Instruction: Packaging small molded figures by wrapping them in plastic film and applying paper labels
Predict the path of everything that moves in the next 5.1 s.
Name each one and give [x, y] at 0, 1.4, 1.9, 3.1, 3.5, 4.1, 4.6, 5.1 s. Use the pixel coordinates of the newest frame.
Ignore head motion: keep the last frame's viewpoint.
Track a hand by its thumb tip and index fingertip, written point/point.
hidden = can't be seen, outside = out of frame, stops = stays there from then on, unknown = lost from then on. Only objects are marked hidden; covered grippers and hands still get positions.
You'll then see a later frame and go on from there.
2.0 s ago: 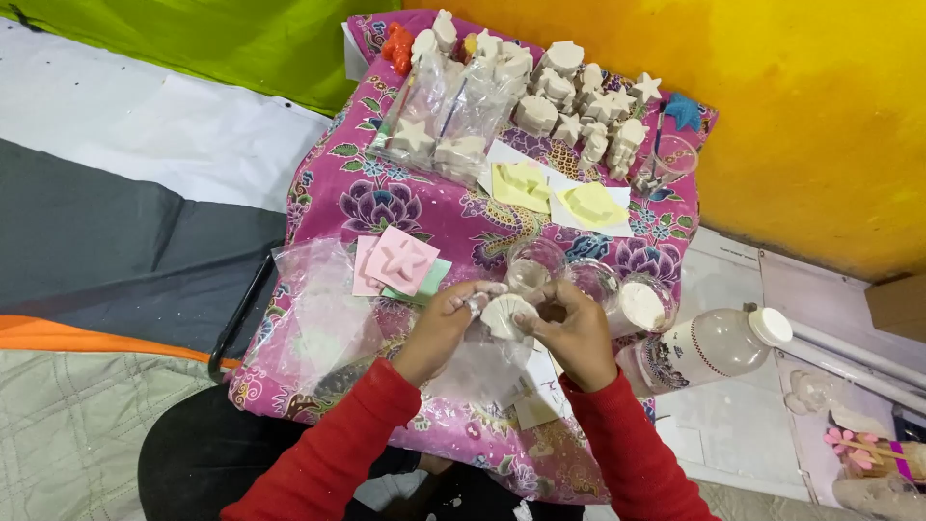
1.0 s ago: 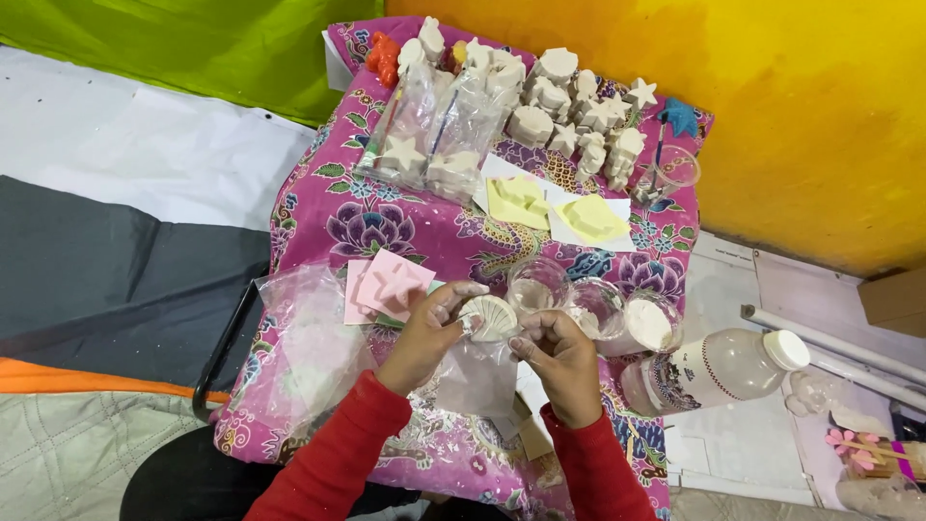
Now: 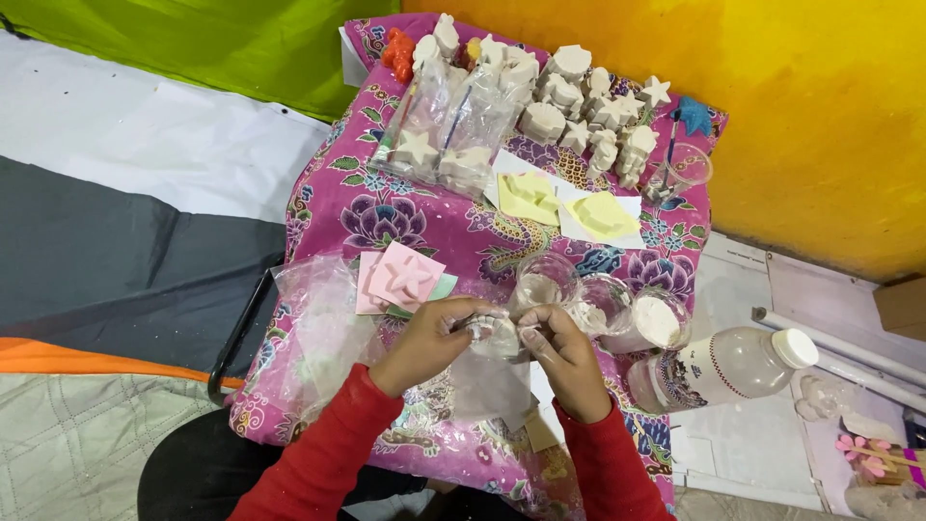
clear plastic bag: [489, 375] [481, 378] [486, 375] [489, 372] [474, 381] [513, 321] [455, 305] [441, 337]
left hand: [483, 336]/[496, 314] [471, 332]/[483, 327] [490, 341]/[490, 317] [488, 357]/[497, 326] [473, 347]/[499, 336] [519, 324]/[528, 327] [486, 383]/[488, 365] [485, 382]/[487, 350]
right hand: [523, 329]/[518, 324] [502, 363]/[507, 344] [512, 339]/[519, 325] [520, 365]/[524, 347] [520, 365]/[525, 352] [502, 369]/[502, 356] [520, 349]/[521, 344] [510, 360]/[510, 331]

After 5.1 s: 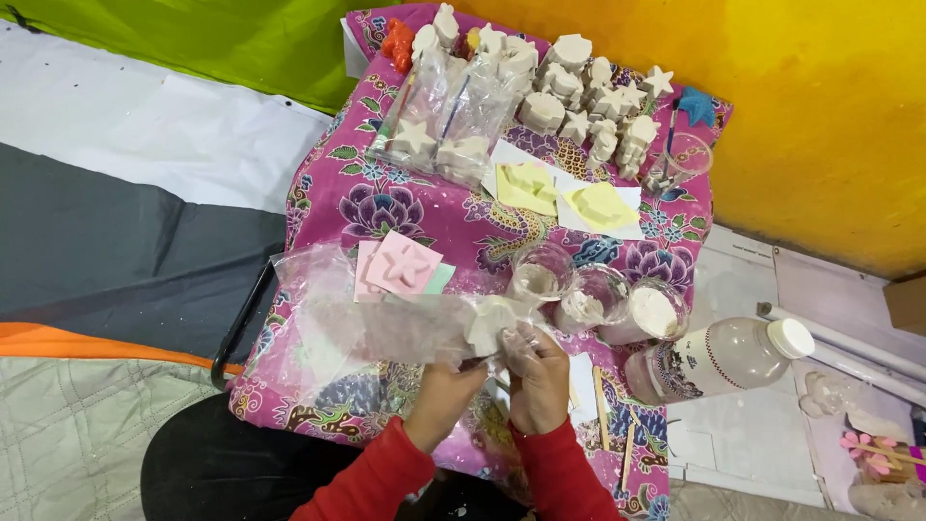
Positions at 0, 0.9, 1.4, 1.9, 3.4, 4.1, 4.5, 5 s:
white shell-shaped plaster figure: [493, 323] [514, 314] [514, 332] [503, 338] [515, 338] [510, 347] [482, 361] [484, 354]
clear plastic bag: [441, 327] [495, 340] [481, 355] [479, 353] [486, 352] [495, 353] [503, 346] [507, 342]
left hand: [485, 372]/[488, 340] [444, 326]/[476, 304] [404, 345]/[492, 309] [406, 337]/[484, 317] [415, 326]/[487, 310] [408, 323]/[507, 315] [404, 329]/[483, 305] [465, 374]/[482, 304]
right hand: [510, 350]/[511, 322] [538, 321]/[541, 310] [532, 331]/[538, 331] [526, 332]/[546, 335] [540, 299]/[546, 317] [551, 302]/[559, 320] [561, 300]/[587, 328] [521, 361]/[516, 319]

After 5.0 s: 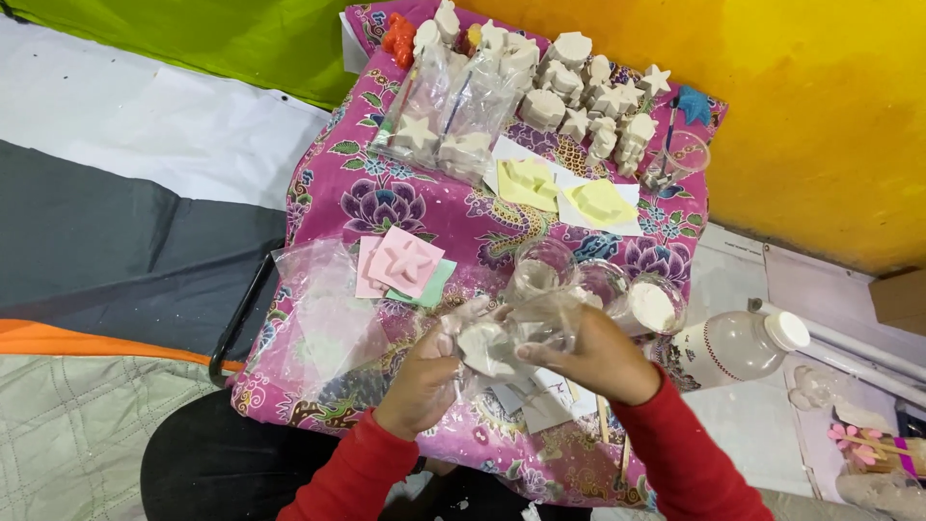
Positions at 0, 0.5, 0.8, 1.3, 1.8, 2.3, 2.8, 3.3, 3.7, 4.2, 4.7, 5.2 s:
white shell-shaped plaster figure: [486, 347] [495, 339] [506, 331] [494, 327] [493, 325] [472, 335] [467, 344] [479, 334] [486, 334] [505, 326] [491, 323] [462, 321]
left hand: [468, 367]/[484, 299] [462, 359]/[477, 300] [463, 356]/[466, 322] [460, 343]/[466, 332] [465, 363]/[466, 340] [459, 339]/[457, 303] [453, 340]/[462, 324] [466, 360]/[467, 310] [463, 363]/[469, 313] [466, 357]/[474, 350] [465, 364]/[474, 322] [453, 333]/[451, 340]
right hand: [523, 353]/[517, 313] [508, 356]/[520, 324] [519, 347]/[538, 319] [495, 359]/[520, 318] [497, 359]/[526, 335] [513, 362]/[521, 373] [519, 334]/[508, 327] [542, 322]/[532, 315] [502, 364]/[513, 332] [518, 337]/[523, 326] [507, 338]/[514, 336] [527, 317]/[530, 326]

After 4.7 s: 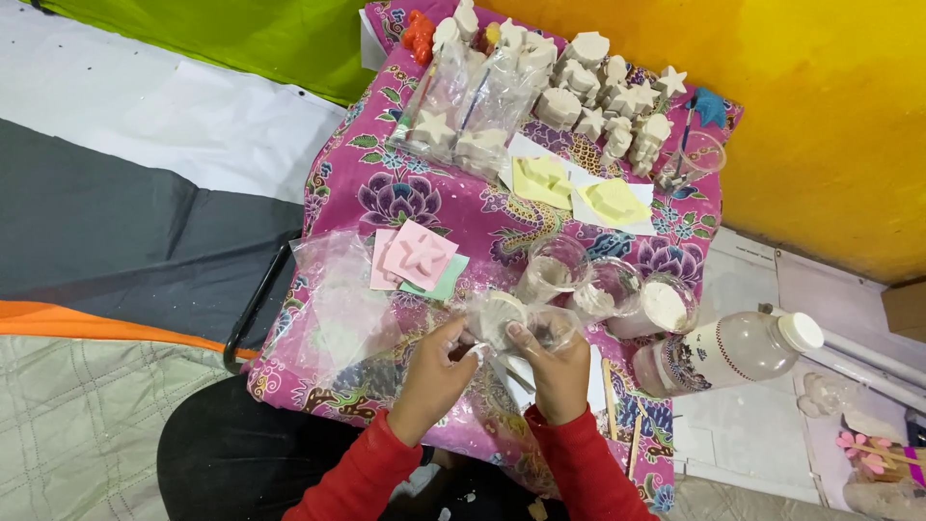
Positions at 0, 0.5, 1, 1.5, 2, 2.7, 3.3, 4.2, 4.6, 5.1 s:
white shell-shaped plaster figure: [501, 317] [472, 314] [469, 328] [461, 330] [465, 315] [486, 315] [494, 320] [514, 314] [496, 318] [461, 318]
clear plastic bag: [518, 321] [520, 317] [512, 312] [511, 296] [513, 285] [519, 293] [522, 300] [529, 303] [530, 302] [509, 288]
left hand: [473, 357]/[483, 315] [462, 326]/[461, 332] [472, 339]/[472, 321] [458, 315]/[460, 316] [443, 333]/[446, 309] [456, 347]/[460, 316] [470, 342]/[467, 333] [473, 336]/[486, 320] [495, 332]/[492, 301] [448, 317]/[455, 305]
right hand: [515, 332]/[523, 330] [537, 311]/[540, 320] [539, 302]/[548, 317] [550, 262]/[568, 257] [488, 325]/[496, 305] [496, 332]/[512, 310] [506, 338]/[516, 321] [534, 326]/[525, 307] [506, 332]/[517, 310] [539, 306]/[532, 298]

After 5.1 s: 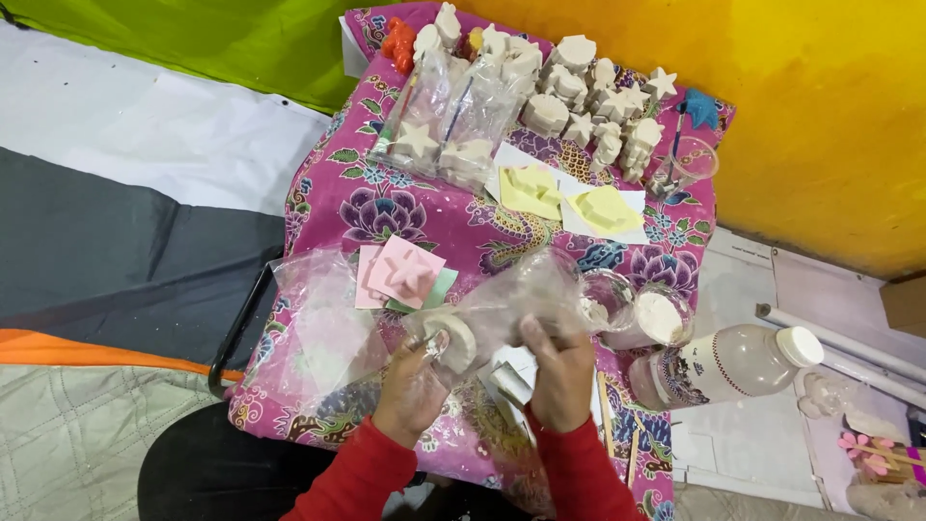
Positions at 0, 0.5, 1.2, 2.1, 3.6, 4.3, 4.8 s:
white shell-shaped plaster figure: [450, 340] [455, 355] [454, 345] [479, 276] [484, 286] [482, 284] [478, 281]
clear plastic bag: [498, 308] [496, 320] [506, 316] [520, 254] [526, 267] [527, 263] [521, 260]
left hand: [437, 339]/[444, 326] [439, 340]/[456, 324] [425, 313]/[458, 310] [466, 262]/[474, 251] [471, 266]/[481, 260] [469, 263]/[477, 257] [465, 262]/[482, 252]
right hand: [528, 327]/[522, 318] [562, 302]/[587, 258] [547, 308]/[561, 245] [720, 163]/[718, 154] [701, 174]/[692, 173] [687, 183]/[684, 175] [674, 192]/[686, 179]

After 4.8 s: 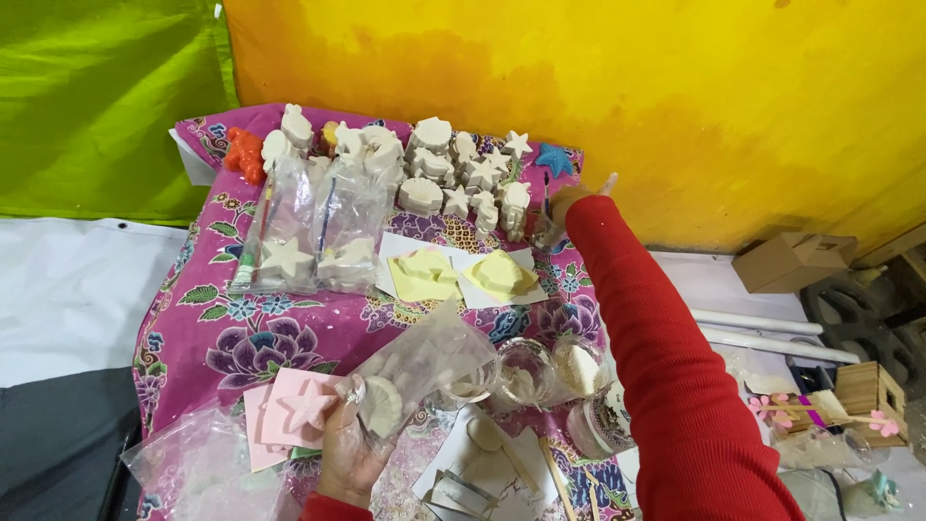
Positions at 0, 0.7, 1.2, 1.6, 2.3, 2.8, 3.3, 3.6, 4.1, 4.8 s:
white shell-shaped plaster figure: [379, 404] [375, 400] [373, 399] [372, 399] [371, 410] [375, 416] [355, 440] [361, 406] [367, 409] [377, 434]
clear plastic bag: [421, 363] [418, 358] [414, 354] [412, 354] [421, 369] [429, 380] [392, 398] [389, 354] [398, 350] [411, 384]
left hand: [358, 387]/[376, 366] [355, 388]/[369, 364] [352, 390]/[364, 364] [351, 391]/[362, 366] [349, 398]/[357, 380] [340, 390]/[362, 405] [323, 393]/[355, 405] [324, 382]/[357, 378] [336, 385]/[358, 378] [350, 402]/[358, 417]
right hand: [552, 244]/[559, 228] [559, 232]/[571, 222] [573, 222]/[581, 219] [580, 219]/[584, 212] [540, 272]/[555, 272] [512, 377]/[518, 365] [414, 371]/[422, 359] [430, 329]/[438, 325] [468, 278]/[469, 272] [408, 427]/[426, 408]

